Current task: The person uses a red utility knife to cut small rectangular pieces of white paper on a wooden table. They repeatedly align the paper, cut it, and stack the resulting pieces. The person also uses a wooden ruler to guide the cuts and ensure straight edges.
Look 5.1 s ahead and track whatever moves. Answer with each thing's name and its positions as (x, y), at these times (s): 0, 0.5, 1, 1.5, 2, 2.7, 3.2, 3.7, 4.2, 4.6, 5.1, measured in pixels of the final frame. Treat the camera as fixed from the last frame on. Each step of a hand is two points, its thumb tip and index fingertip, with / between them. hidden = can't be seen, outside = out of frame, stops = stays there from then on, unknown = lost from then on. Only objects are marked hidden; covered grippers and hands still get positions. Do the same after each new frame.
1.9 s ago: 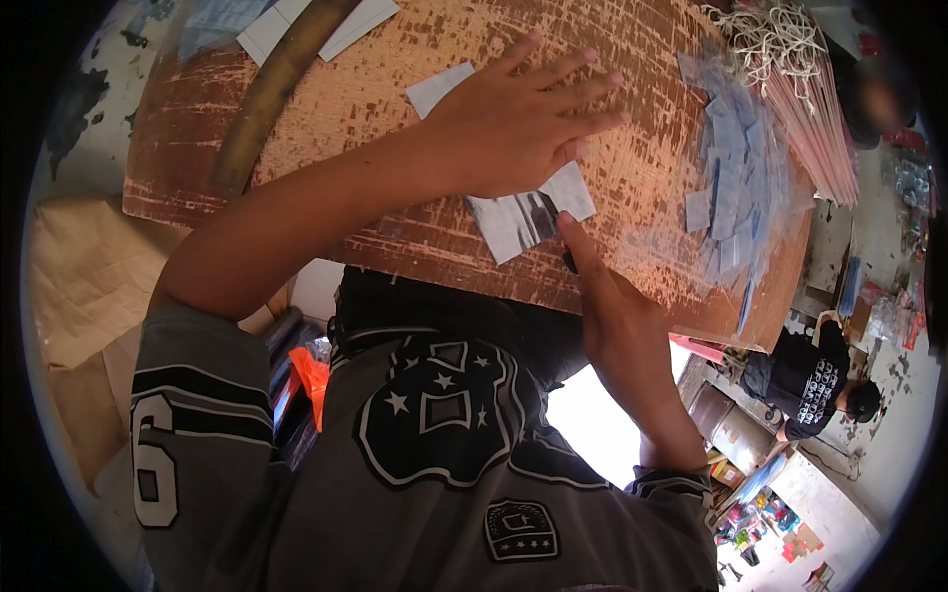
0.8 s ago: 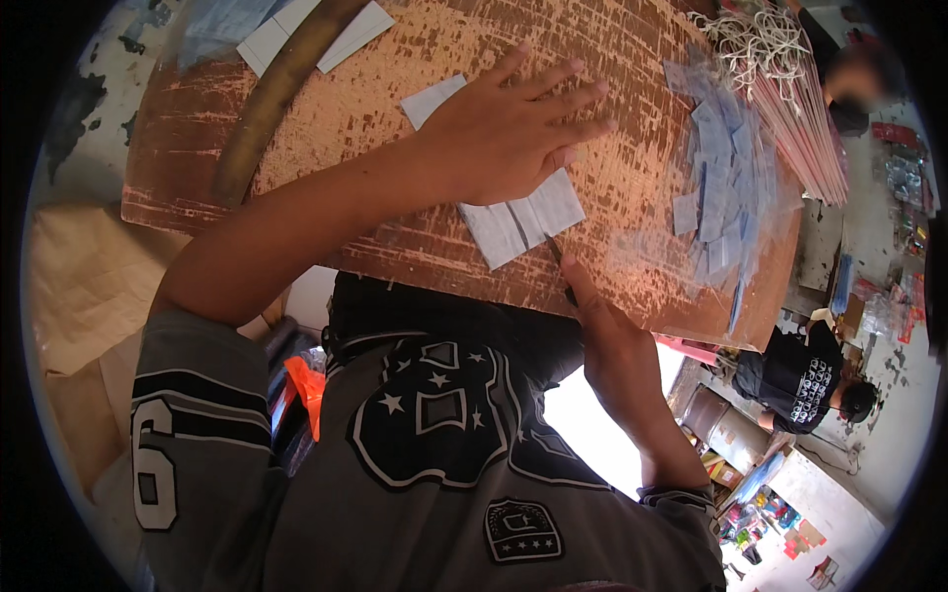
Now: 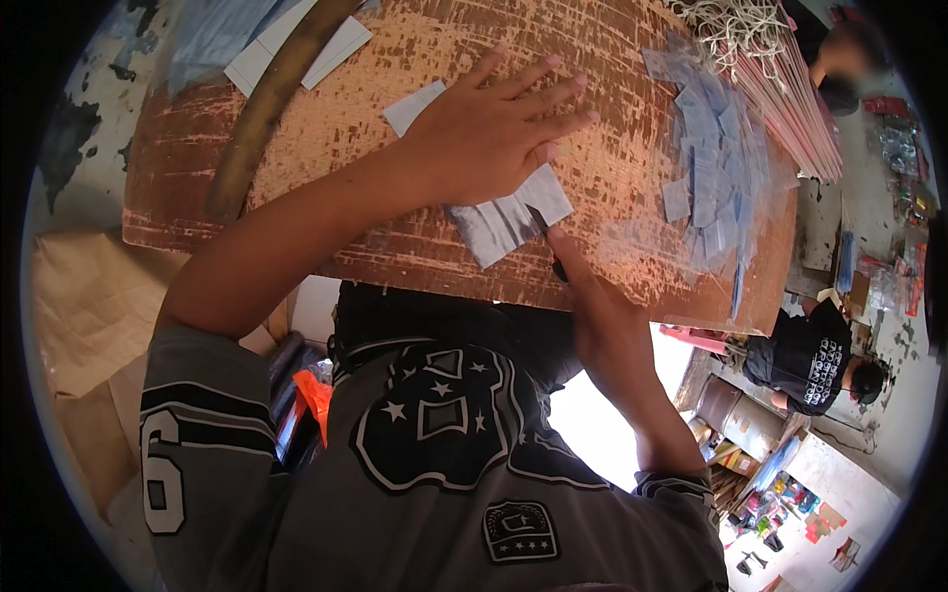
red utility knife: (563, 266) (555, 255) (556, 256) (553, 257) (554, 260) (559, 259) (557, 258) (557, 259) (567, 281) (681, 286) (688, 204)
right hand: (577, 300)/(555, 234) (579, 290)/(546, 225) (580, 291)/(550, 229) (578, 295)/(545, 228) (579, 294)/(549, 231) (578, 290)/(552, 227) (578, 289)/(550, 228) (580, 295)/(550, 227) (584, 316)/(559, 249) (660, 309)/(668, 268) (646, 222)/(640, 199)

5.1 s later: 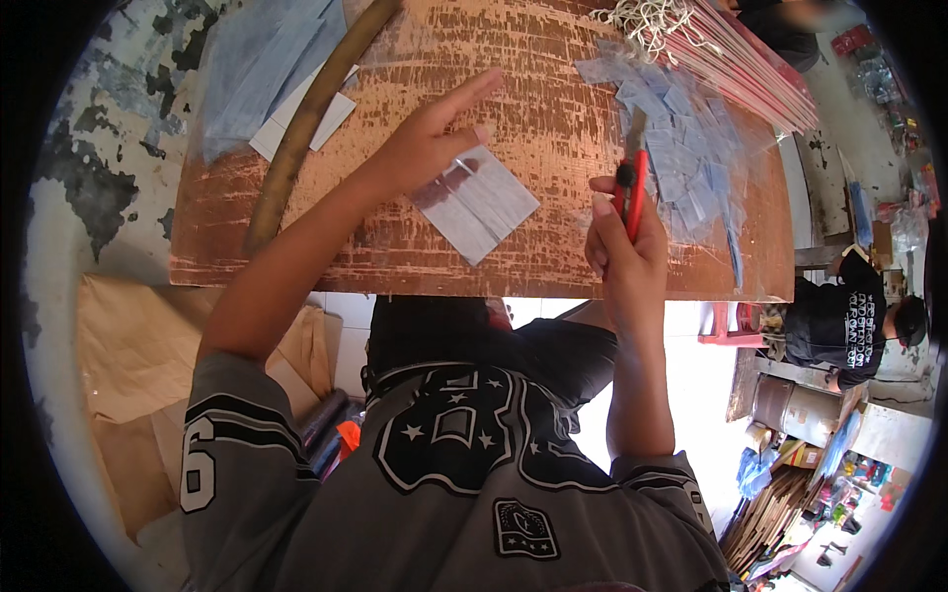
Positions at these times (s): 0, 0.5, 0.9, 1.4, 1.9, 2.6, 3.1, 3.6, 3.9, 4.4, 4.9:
red utility knife: (634, 176) (546, 110) (514, 108) (497, 120) (485, 117) (482, 120) (548, 110) (585, 133) (602, 139) (604, 145) (595, 147)
notched stack of glossy white sheets: (462, 191) (462, 191) (455, 192) (455, 191) (452, 194) (456, 192) (464, 177) (492, 194) (494, 206) (499, 219) (495, 206)
left hand: (486, 127)/(497, 76) (373, 221)/(384, 187) (382, 235)/(394, 195) (376, 241)/(392, 200) (366, 242)/(384, 200) (364, 245)/(387, 205) (388, 223)/(406, 201) (435, 171)/(463, 151) (446, 165)/(486, 140) (434, 177)/(490, 143) (475, 191)/(486, 158)
right hand: (599, 202)/(593, 186) (537, 137)/(538, 138) (513, 137)/(521, 143) (506, 142)/(511, 137) (493, 141)/(503, 134) (479, 143)/(493, 135) (524, 137)/(535, 128) (550, 163)/(558, 147) (562, 165)/(568, 166) (563, 172)/(569, 168) (558, 173)/(563, 164)

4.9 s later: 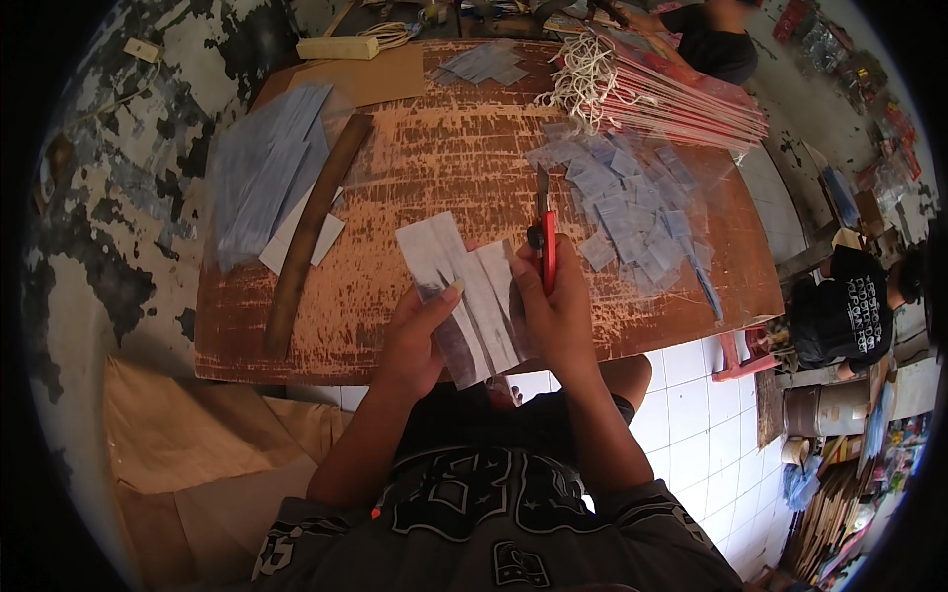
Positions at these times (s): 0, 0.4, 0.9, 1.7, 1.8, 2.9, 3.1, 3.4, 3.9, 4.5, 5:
red utility knife: (545, 232) (549, 236) (551, 239) (551, 240) (549, 242) (546, 246) (547, 245) (550, 251) (553, 256) (573, 256) (581, 247)
notched stack of glossy white sheets: (467, 300) (472, 291) (474, 288) (470, 285) (469, 286) (468, 287) (468, 286) (470, 287) (480, 284) (495, 271) (496, 269)
left hand: (450, 289)/(459, 258) (452, 288)/(461, 270) (449, 292)/(463, 279) (431, 278)/(437, 300) (431, 278)/(435, 301) (430, 276)/(434, 297) (422, 264)/(440, 278) (437, 266)/(454, 280) (450, 256)/(435, 285) (473, 245)/(465, 256) (476, 246)/(468, 206)
right hand: (517, 263)/(522, 254) (524, 262)/(532, 252) (529, 261)/(539, 253) (524, 264)/(533, 251) (522, 265)/(530, 253) (520, 266)/(531, 257) (520, 266)/(528, 257) (525, 267)/(536, 257) (529, 274)/(538, 265) (541, 271)/(549, 272) (545, 268)/(556, 266)

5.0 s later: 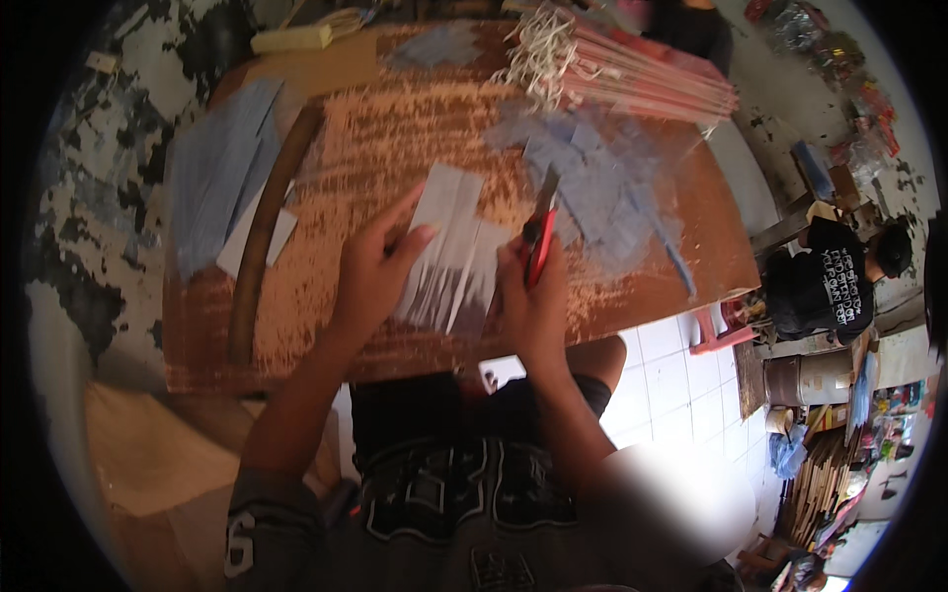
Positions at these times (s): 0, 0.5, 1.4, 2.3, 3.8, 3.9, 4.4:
red utility knife: (542, 228) (547, 228) (545, 224) (509, 296) (499, 297) (491, 302) (489, 301)
left hand: (431, 233)/(422, 192) (445, 198)/(448, 228) (442, 207)/(453, 226) (461, 215)/(442, 215) (466, 220)/(452, 215) stops
right hand: (504, 251)/(517, 249) (508, 252)/(518, 248) (507, 247)/(517, 244) (518, 317)/(505, 270) (520, 322)/(484, 277) (514, 328)/(478, 283) (518, 327)/(471, 280)

